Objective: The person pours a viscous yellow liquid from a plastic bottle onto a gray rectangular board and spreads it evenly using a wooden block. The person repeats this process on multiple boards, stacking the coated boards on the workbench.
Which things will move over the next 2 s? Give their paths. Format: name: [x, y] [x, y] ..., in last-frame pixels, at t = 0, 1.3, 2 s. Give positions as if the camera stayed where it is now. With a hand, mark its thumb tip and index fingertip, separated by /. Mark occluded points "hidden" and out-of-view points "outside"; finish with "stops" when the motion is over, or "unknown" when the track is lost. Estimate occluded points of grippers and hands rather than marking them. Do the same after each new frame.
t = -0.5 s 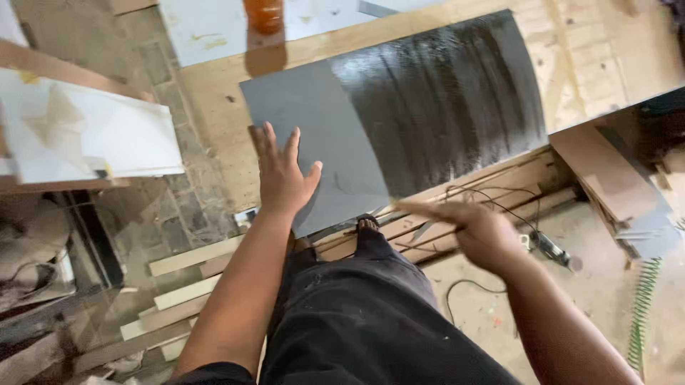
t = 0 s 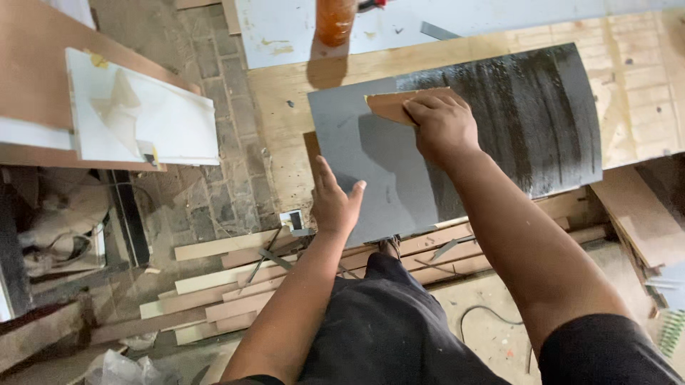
flat wooden spreader block: [407, 106] [419, 153] [423, 134]
right hand: [424, 122]/[404, 111] [445, 172]/[432, 168] [437, 153]/[424, 142]

